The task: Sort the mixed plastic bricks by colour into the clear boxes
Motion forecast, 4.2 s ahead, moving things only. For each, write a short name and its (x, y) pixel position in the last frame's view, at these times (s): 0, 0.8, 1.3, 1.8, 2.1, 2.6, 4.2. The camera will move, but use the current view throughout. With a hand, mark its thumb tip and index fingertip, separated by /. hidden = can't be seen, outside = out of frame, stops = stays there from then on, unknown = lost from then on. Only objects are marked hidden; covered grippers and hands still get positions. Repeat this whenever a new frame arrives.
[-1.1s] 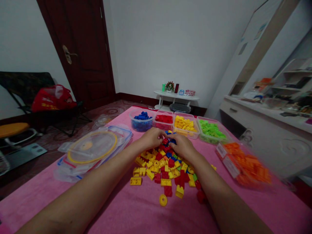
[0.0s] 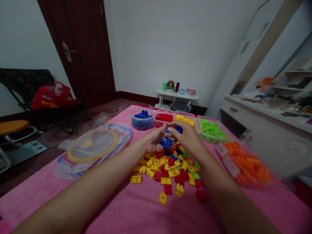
handful of blue bricks: (171, 136) (145, 111) hidden hidden hidden hidden hidden
left hand: (167, 123)/(176, 137) (149, 99)/(150, 105) (159, 139)/(162, 140) (157, 153)/(161, 151) (158, 158)/(163, 157) (165, 134)/(168, 133) (172, 135)/(174, 134)
right hand: (169, 129)/(167, 126) (187, 111)/(175, 117) (167, 150)/(159, 141) (178, 128)/(177, 124) (175, 130)/(174, 129) (171, 133)/(172, 136) (180, 139)/(173, 134)

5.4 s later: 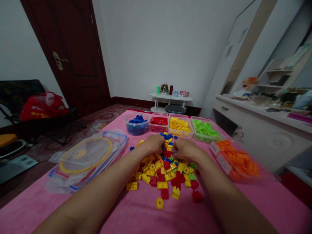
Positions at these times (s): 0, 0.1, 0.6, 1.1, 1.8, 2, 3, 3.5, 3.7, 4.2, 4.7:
handful of small blue bricks: hidden hidden (170, 138) (165, 137) (166, 152) (164, 149) (158, 123) hidden hidden hidden hidden
left hand: (161, 151)/(164, 149) (160, 151)/(164, 149) (172, 133)/(174, 135) (171, 133)/(172, 137) (162, 161)/(165, 156) (165, 157)/(165, 154) (161, 117)/(163, 119) (153, 120)/(154, 118) (154, 146)/(158, 141) (165, 143)/(169, 140) (165, 146)/(171, 144)
right hand: (176, 157)/(175, 154) (175, 159)/(176, 156) (180, 140)/(181, 140) (182, 139)/(180, 138) (178, 159)/(179, 154) (178, 156)/(177, 152) (177, 124)/(175, 123) (175, 136)/(173, 136) (174, 148)/(169, 145) (190, 155)/(187, 151) (187, 149)/(186, 148)

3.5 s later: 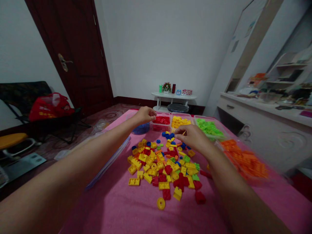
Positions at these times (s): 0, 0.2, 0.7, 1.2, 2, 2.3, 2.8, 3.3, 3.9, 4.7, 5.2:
left hand: (155, 119)/(156, 117) (156, 146)/(159, 140) (167, 142)/(172, 139) (168, 146)/(173, 143) (179, 134)/(181, 123) (168, 145)/(174, 145) (169, 134)/(172, 131) (176, 128)/(179, 127) (148, 112)/(149, 112) (158, 123)/(160, 124) (165, 138)/(171, 131)
right hand: (177, 136)/(175, 136) (176, 148)/(172, 145) (193, 154)/(189, 151) (190, 149)/(189, 148) (179, 125)/(172, 131) (178, 146)/(178, 144) (175, 136)/(177, 140) (177, 124)/(176, 127) (180, 110)/(181, 113) (151, 152)/(154, 156) (173, 141)/(168, 135)

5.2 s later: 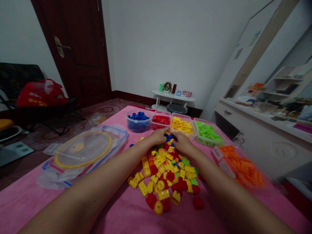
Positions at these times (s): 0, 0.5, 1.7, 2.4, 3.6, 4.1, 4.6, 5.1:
handful of round blue pieces: (169, 138) hidden (189, 133) hidden (180, 142) (183, 135) (157, 122) (140, 113)
left hand: (165, 139)/(170, 132) (159, 141)/(167, 138) (169, 131)/(170, 132) (161, 145)/(163, 141) (177, 133)/(178, 128) (176, 136)/(180, 137) unknown
right hand: (172, 143)/(168, 136) (176, 145)/(171, 142) (191, 132)/(189, 132) (172, 148)/(168, 144) (180, 131)/(177, 134) (190, 122)/(182, 125) (199, 119)/(176, 125) (213, 116)/(190, 124)

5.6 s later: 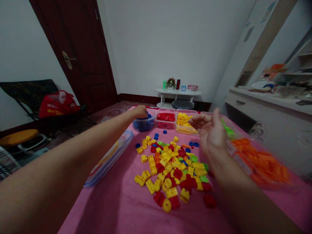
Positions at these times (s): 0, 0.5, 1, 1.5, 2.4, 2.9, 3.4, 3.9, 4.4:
handful of round blue pieces: hidden hidden hidden (162, 132) (170, 135) (172, 139) (156, 112) hidden hidden
left hand: (148, 116)/(146, 116) (146, 116)/(143, 116) (160, 135)/(163, 133) (162, 133)/(163, 131) (173, 133)/(174, 132) (173, 123)/(181, 132) (159, 107)/(163, 108) (156, 112)/(156, 114) (145, 145)/(153, 140)
right hand: (219, 107)/(196, 118) (221, 106)/(198, 119) (198, 144)/(192, 139) (196, 142)/(194, 140) (192, 151)/(184, 148) (189, 135)/(187, 133) (187, 123)/(185, 123) (179, 140)/(176, 139) (182, 148)/(177, 143)

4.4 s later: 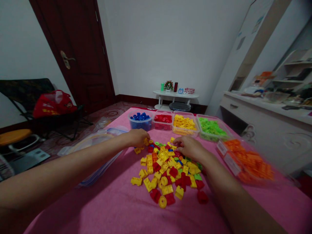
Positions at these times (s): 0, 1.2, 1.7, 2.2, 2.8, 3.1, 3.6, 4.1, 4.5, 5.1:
handful of red bricks: hidden (170, 147) (168, 144) (162, 114) hidden hidden hidden hidden hidden hidden
few red bricks: hidden hidden hidden hidden hidden hidden (161, 156) (156, 129) hidden hidden
few red bricks: hidden hidden hidden (170, 199) (170, 199) (170, 199) (171, 227) (166, 157) hidden hidden
left hand: (143, 146)/(150, 141) (152, 146)/(156, 143) (168, 130)/(175, 135) (166, 102)/(167, 106) (160, 140)/(163, 141) (152, 172)/(158, 166) (159, 160)/(161, 157) (158, 121)/(162, 122) (163, 130)/(163, 131) (177, 138)/(172, 145)
right hand: (178, 149)/(174, 144) (169, 153)/(168, 150) (170, 131)/(169, 126) (185, 121)/(183, 123) (171, 149)/(162, 144) (176, 151)/(177, 147) outside/(155, 221) (162, 159)/(159, 159) (180, 134)/(177, 135) (179, 139)/(180, 142)

